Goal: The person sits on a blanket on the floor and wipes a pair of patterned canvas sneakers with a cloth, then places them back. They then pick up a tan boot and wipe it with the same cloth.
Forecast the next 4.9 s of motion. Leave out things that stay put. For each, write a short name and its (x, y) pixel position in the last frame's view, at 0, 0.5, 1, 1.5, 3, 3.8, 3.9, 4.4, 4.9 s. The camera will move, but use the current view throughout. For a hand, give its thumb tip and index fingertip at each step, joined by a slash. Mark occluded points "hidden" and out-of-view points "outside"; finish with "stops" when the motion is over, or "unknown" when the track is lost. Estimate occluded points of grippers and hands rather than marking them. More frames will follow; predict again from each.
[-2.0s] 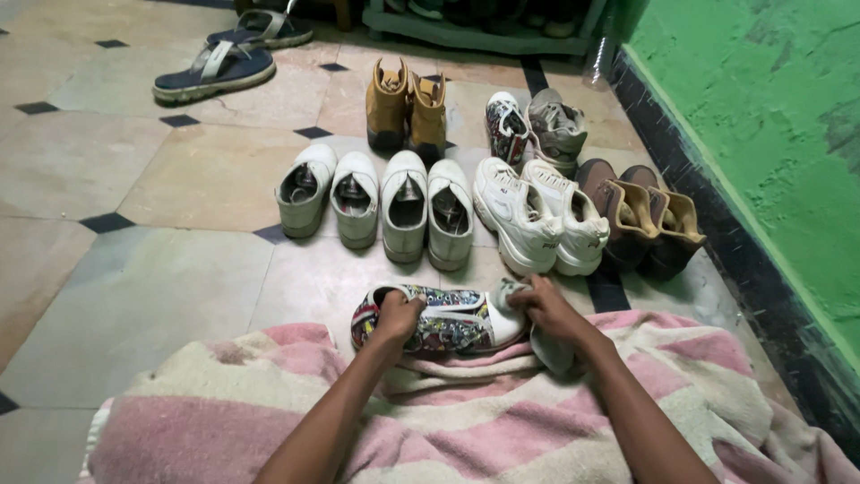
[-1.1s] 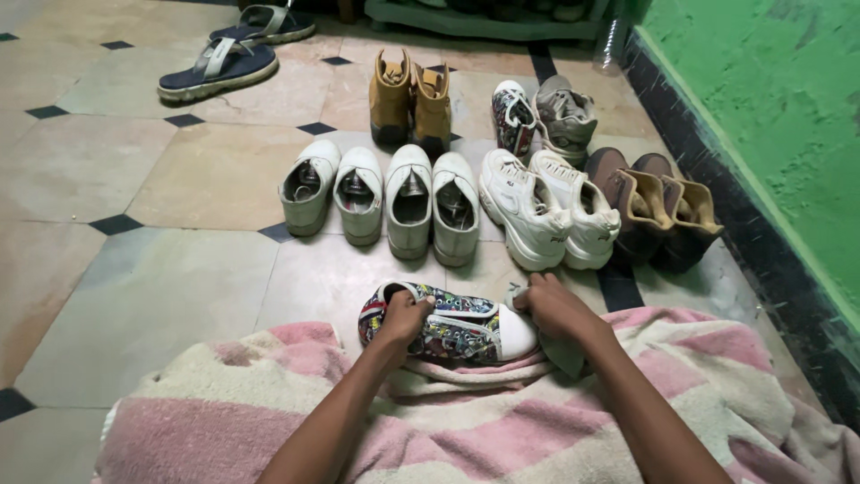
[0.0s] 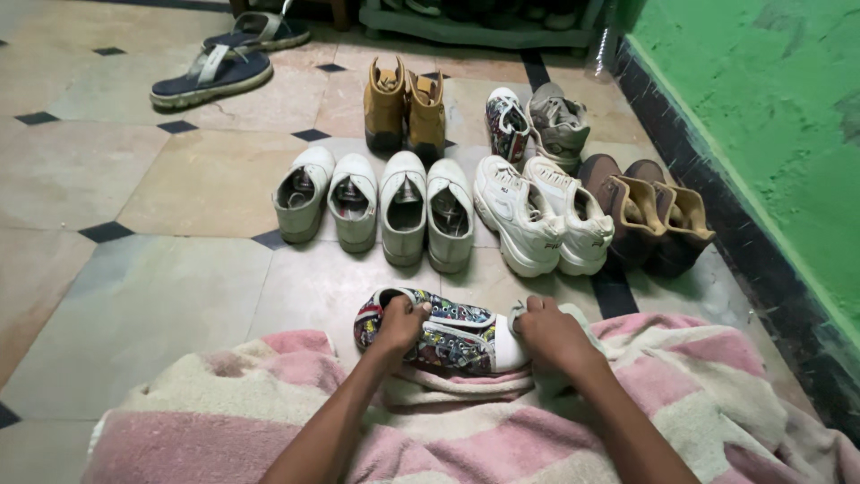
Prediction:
patterned canvas sneaker: (443, 333) (445, 332) (446, 327) (427, 300) (424, 303) (426, 304) (428, 308) stops
grey-green cloth: (554, 347) (551, 352) (557, 355) (548, 335) (553, 314) (542, 318) (545, 311) (540, 313) (537, 313)
left hand: (428, 304)/(424, 315) (431, 301)/(430, 311) (433, 299)/(433, 311) (406, 282)/(408, 295) (407, 285)/(411, 297) stops
right hand: (532, 335)/(525, 333) (534, 338)/(519, 335) (530, 332)/(524, 330) (543, 297)/(529, 277) (508, 303)/(495, 285) (497, 294)/(492, 279) (498, 290)/(484, 276) (496, 281)/(486, 270) (505, 308)/(481, 284)

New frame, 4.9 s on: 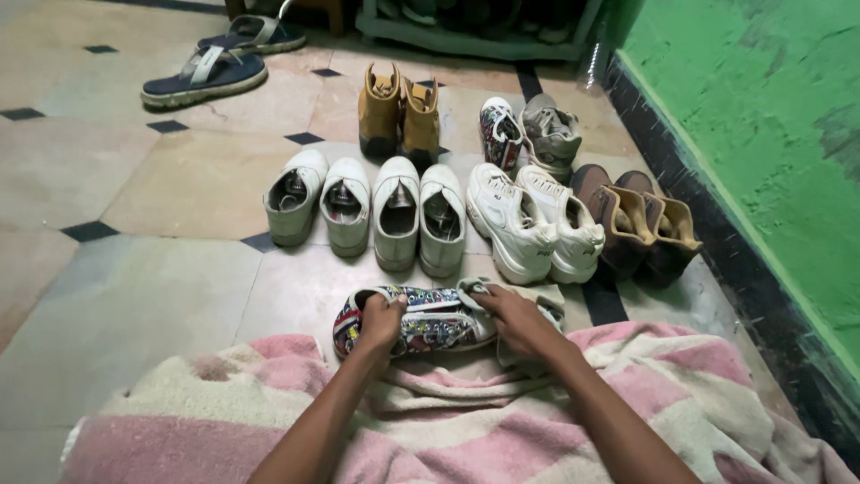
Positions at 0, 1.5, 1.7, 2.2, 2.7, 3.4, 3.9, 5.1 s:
grey-green cloth: (529, 323) (513, 342) (516, 331) (510, 334) (476, 361) (508, 348) (491, 350) (664, 356)
right hand: (498, 317)/(474, 293) (451, 322)/(461, 301) (456, 320)/(470, 299) (450, 327)/(463, 298) (488, 338)/(485, 333) (480, 318)/(483, 322) (524, 317)/(521, 303) (529, 332)/(530, 319)

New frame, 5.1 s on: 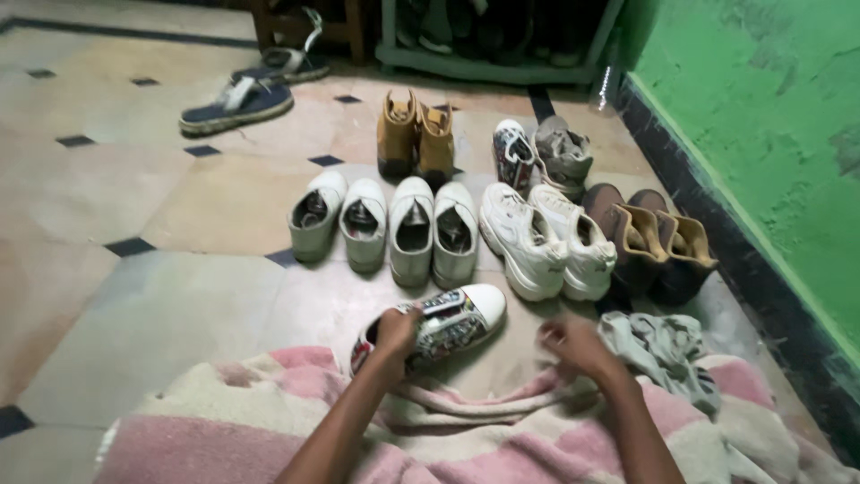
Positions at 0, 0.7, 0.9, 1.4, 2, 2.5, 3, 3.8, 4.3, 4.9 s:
patterned canvas sneaker: (433, 329) (453, 357) (470, 371) (508, 451) outside (677, 404) (613, 324) (628, 295) (577, 259) (699, 332)
tan boot: (435, 144) (435, 144) (435, 144) (435, 144) (435, 144) (435, 144) (435, 144) (435, 144) (435, 144) (469, 186)
left hand: (421, 303)/(422, 321) (420, 347)/(405, 331) (426, 350)/(415, 331) (462, 328)/(443, 326) (482, 235)/(478, 246) (523, 162)/(487, 182) (517, 191)/(455, 190) (552, 240)/(507, 230) (530, 238)/(504, 237) (498, 222)/(454, 208)
right hand: (540, 341)/(542, 329) (444, 363)/(448, 369) (452, 362)/(451, 374) (472, 333)/(452, 340) (542, 253)/(524, 260) (586, 184)/(546, 211) (534, 199)/(507, 219) (556, 228)/(536, 236) (527, 234)/(529, 233) (509, 215)/(535, 198)

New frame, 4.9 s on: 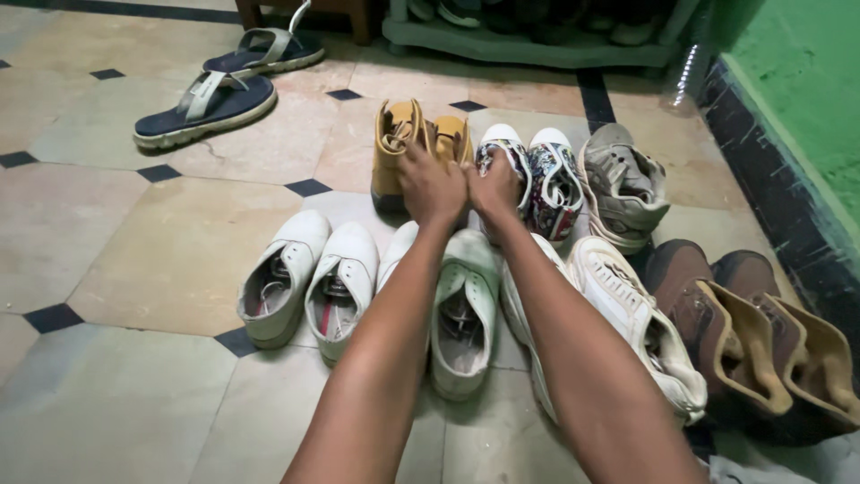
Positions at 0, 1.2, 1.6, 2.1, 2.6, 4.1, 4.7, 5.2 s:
patterned canvas sneaker: (504, 164) (479, 124) stops
grey-green cloth: (746, 473) (746, 473) (746, 473) (746, 473) (746, 473) (611, 288) (608, 290) (604, 272)
tan boot: (450, 151) (449, 109) (445, 79) (440, 138) (458, 233) (450, 272) (447, 267) (446, 261)
left hand: (453, 159)/(423, 150) (446, 158)/(424, 148) (430, 137)/(411, 125) (376, 139)/(381, 118) (405, 193)/(420, 180) (428, 248)/(420, 243) (436, 224)/(416, 222) (433, 218)/(420, 230)
right hand: (468, 160)/(490, 149) (452, 159)/(466, 143) (438, 141)/(454, 119) (547, 137)/(563, 155) (559, 238)/(543, 246) (611, 309)/(616, 287) (617, 307)/(614, 291) (646, 277)/(638, 269)

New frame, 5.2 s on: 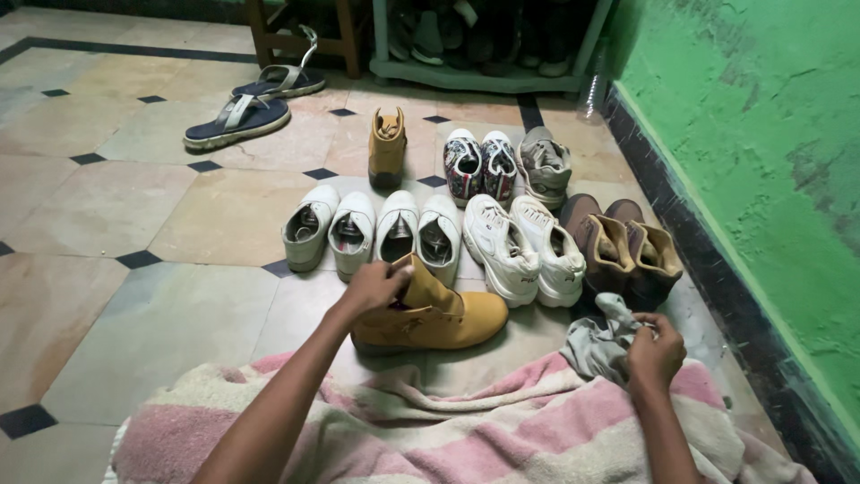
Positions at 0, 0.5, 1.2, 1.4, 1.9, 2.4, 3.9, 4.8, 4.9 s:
grey-green cloth: (602, 343) (584, 336) (495, 304) (487, 321) (474, 319) (465, 312) (464, 342) (464, 348) (464, 350)
tan boot: (427, 313) (431, 315) (428, 319) (414, 317) (407, 318) (410, 321) (422, 316) (427, 305) (426, 304)
left hand: (410, 272)/(397, 283) (395, 309)/(400, 304) (424, 286)/(416, 277) (414, 299)/(420, 281) (416, 296)/(415, 295) (412, 309)/(415, 306) (427, 308)/(426, 302) (420, 310)/(397, 314) (419, 309)/(397, 312)
right hand: (645, 330)/(636, 320) (614, 334)/(607, 319) (529, 306)/(522, 286) (466, 311)/(466, 290) (418, 309)/(419, 290) (426, 301)/(427, 282) (442, 340)/(457, 327) (427, 347)/(440, 325) (431, 355)/(446, 335)

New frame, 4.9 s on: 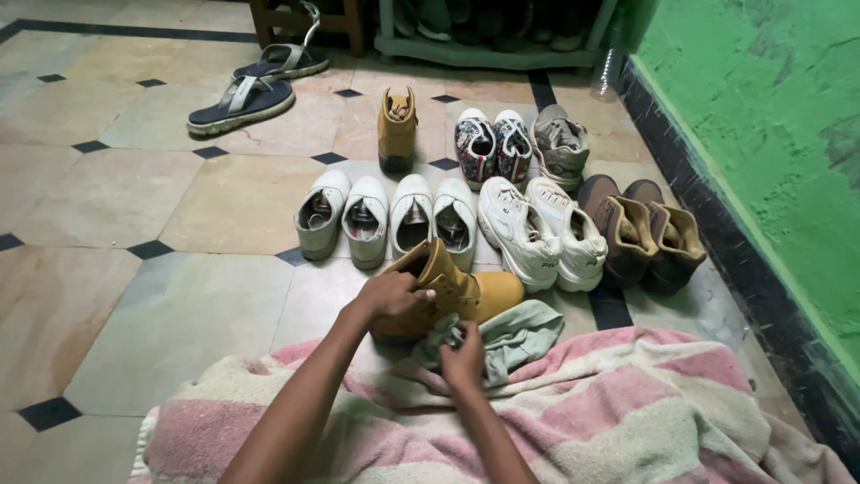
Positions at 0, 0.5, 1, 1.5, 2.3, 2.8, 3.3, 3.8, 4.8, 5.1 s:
grey-green cloth: (503, 340) (507, 336) (506, 327) (504, 326) (526, 333) (534, 325) (535, 325) (532, 325) (529, 335) (531, 335)
tan boot: (441, 289) (444, 289) (430, 289) (428, 288) (443, 296) (443, 293) (439, 300) (438, 316) stops
left hand: (434, 294)/(410, 297) (431, 289)/(415, 289) (424, 293)/(411, 290) (424, 294)/(413, 285) (417, 311)/(415, 292) (419, 321)/(407, 297) (414, 337)/(411, 339) (414, 371)/(409, 366) (428, 297)/(408, 319) (415, 309)/(401, 324)
right hand: (447, 340)/(461, 319) (444, 344)/(440, 324) (454, 317)/(443, 290) (457, 320)/(447, 293) (520, 306)/(513, 290) (495, 311)/(491, 288) (497, 310)/(491, 286) (488, 295)/(474, 280) (510, 315)/(494, 293) (512, 322)/(498, 297)

